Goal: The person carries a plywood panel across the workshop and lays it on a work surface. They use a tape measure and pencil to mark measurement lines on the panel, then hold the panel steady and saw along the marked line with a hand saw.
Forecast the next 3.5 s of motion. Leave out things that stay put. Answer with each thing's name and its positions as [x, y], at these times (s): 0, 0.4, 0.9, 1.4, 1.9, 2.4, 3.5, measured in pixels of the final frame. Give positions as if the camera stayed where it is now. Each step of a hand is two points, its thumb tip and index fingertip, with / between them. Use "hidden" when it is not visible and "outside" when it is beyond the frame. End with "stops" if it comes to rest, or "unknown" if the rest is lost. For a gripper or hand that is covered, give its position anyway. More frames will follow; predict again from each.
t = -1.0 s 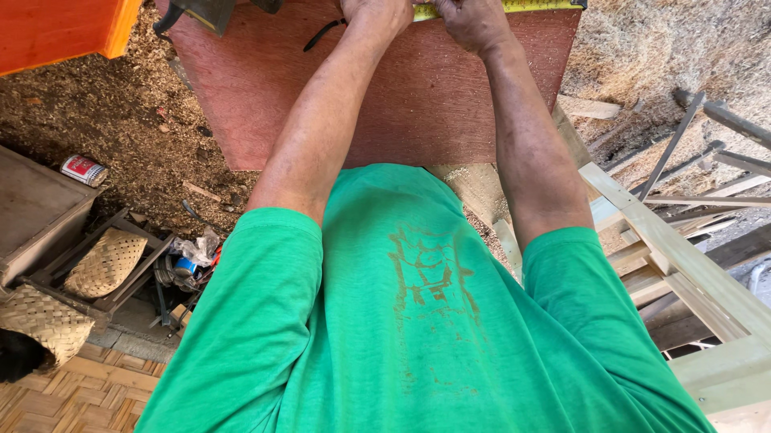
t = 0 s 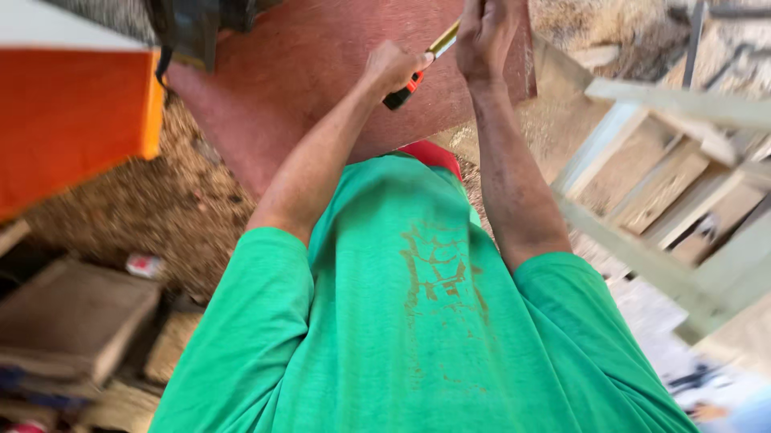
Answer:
tape measure: [404, 88] [418, 172] [490, 261] [556, 306] [674, 263] [681, 252] [710, 348]
yellow pencil: hidden [459, 160] [519, 272] [571, 320] [678, 296] [688, 252] [555, 277]
hand saw with wooden handle: hidden hidden hidden hidden hidden [713, 238] [522, 272]
left hand: [443, 53]/[417, 74] [455, 155]/[445, 170] [522, 265]/[511, 274] [589, 310]/[580, 309] [673, 278]/[712, 271] [672, 262]/[711, 246] [510, 273]/[486, 262]

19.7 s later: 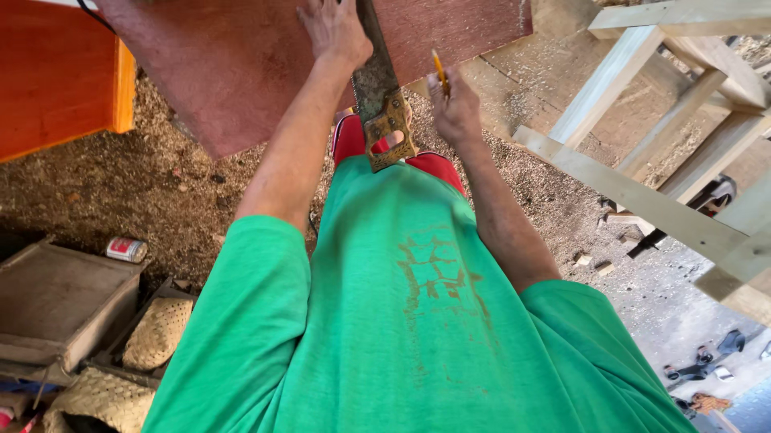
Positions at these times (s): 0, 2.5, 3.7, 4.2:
reddish-brown plywood panel: [301, 48] [380, 4] [391, 16] [368, 21]
yellow pencil: [441, 72] [629, 114] [486, 86] [474, 103]
hand saw with wooden handle: [376, 82] [506, 71] [396, 41] [382, 47]
left hand: [359, 34]/outside outside outside unknown
right hand: [432, 77]/[438, 73] [580, 105]/[544, 92] [449, 84]/[451, 96] [438, 103]/[442, 107]

